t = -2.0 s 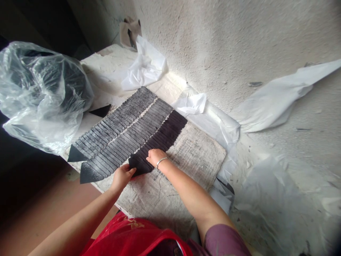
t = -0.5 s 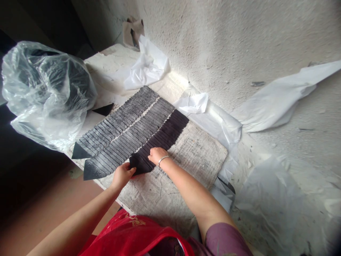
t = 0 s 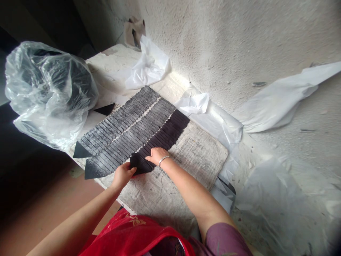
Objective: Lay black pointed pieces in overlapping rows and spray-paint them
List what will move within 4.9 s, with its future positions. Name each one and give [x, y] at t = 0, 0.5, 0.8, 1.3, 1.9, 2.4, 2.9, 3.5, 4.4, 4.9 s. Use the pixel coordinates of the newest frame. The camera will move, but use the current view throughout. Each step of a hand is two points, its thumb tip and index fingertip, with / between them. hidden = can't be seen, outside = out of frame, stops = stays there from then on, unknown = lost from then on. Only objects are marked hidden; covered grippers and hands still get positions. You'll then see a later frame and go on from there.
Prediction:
fanned bunch of black pointed pieces: [140, 164] [138, 164] [138, 164] [138, 164] [136, 165] [136, 166] [135, 166] [135, 167] [132, 167] [132, 165]
right hand: [146, 158]/[152, 155] [147, 158]/[152, 155] [147, 158]/[152, 155] [144, 160]/[151, 154] [144, 161]/[151, 154] [141, 161]/[151, 153] [142, 162]/[151, 153] [142, 162]/[146, 158] [139, 167]/[139, 169] [134, 170]/[138, 163]

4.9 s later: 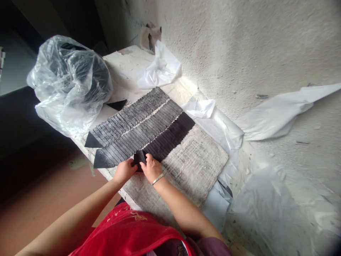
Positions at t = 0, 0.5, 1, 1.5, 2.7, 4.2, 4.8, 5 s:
fanned bunch of black pointed pieces: [140, 159] [138, 163] [140, 165] [140, 166] [142, 165] [142, 166] [141, 168] [139, 167]
left hand: [135, 166]/[133, 168] [133, 166]/[133, 157] [136, 164]/[136, 163] [135, 165]/[133, 167] [137, 164]/[134, 166] [139, 172]/[144, 168] [137, 168]/[142, 166] [137, 164]/[141, 159]
right hand: [142, 164]/[145, 158] [144, 166]/[142, 168] [145, 168]/[146, 164] [149, 166]/[150, 164] [152, 164]/[152, 164] [148, 163]/[148, 164] [144, 169]/[147, 168] [143, 172]/[146, 170]

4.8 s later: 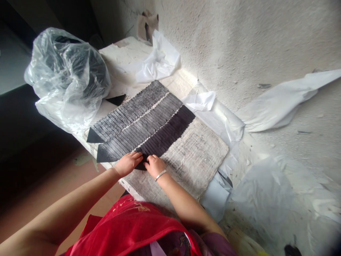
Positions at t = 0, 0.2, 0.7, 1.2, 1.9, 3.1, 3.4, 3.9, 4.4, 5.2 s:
left hand: [139, 161]/[144, 159] [139, 158]/[142, 153] [137, 159]/[139, 155] [137, 158]/[139, 155] [136, 157]/[135, 155] [138, 154]/[139, 150] [138, 154]/[138, 153] [137, 154]/[138, 150] [138, 154]/[140, 147] [142, 152]/[144, 151]
right hand: [145, 162]/[148, 161] [145, 165]/[148, 163] [146, 165]/[147, 163] [144, 165]/[143, 167] [145, 166]/[148, 162] [148, 164]/[147, 163] [147, 165]/[147, 162] [146, 165]/[149, 161] [146, 165]/[149, 160] [153, 163]/[153, 163]

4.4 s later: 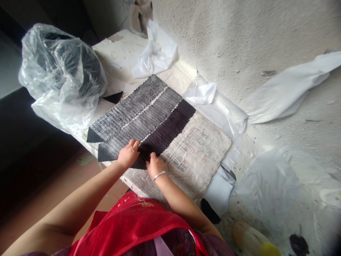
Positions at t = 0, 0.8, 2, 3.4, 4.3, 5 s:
left hand: [139, 152]/[140, 145] [142, 149]/[144, 148] [142, 148]/[142, 148] [136, 154]/[136, 153] [135, 155]/[137, 153] [134, 153]/[134, 150]
right hand: [148, 162]/[150, 157] [155, 160]/[155, 159] [154, 160]/[155, 158] [145, 167]/[146, 166] [145, 166]/[146, 166] [147, 165]/[148, 166]

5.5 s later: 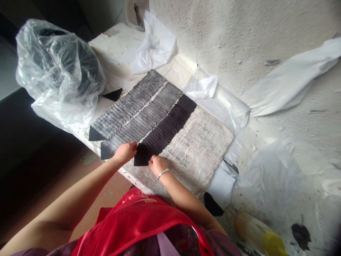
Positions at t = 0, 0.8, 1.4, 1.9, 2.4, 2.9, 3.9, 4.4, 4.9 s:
left hand: [135, 150]/[136, 148] [139, 150]/[141, 148] [139, 149]/[141, 145] [139, 165]/[144, 161] [138, 149]/[138, 146] [138, 149]/[138, 149] [136, 156]/[140, 154] [136, 157]/[139, 154] [159, 201]/[164, 196]
right hand: [150, 162]/[151, 162] [150, 161]/[150, 159] [150, 161]/[152, 156] [153, 168]/[150, 164] [151, 162]/[152, 161] [151, 161]/[152, 162] [148, 163]/[146, 160] [165, 187]/[161, 185] [209, 228]/[204, 225]

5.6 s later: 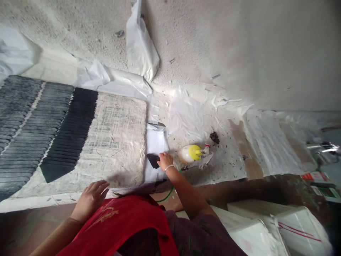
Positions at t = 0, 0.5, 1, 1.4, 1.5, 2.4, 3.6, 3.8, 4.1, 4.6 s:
small stack of black pointed pieces: [154, 160] [154, 160] [154, 160] [149, 159] [136, 163] [80, 176] [26, 187] [27, 190] [35, 186] [47, 184]
left hand: [107, 190]/[110, 186] [111, 188]/[114, 182] [109, 192]/[111, 186] [126, 180]/[127, 175] [128, 171]/[130, 169] [63, 177]/[73, 178] outside/[15, 186] outside/[13, 187] [7, 191]/[22, 183] [22, 189]/[30, 184]

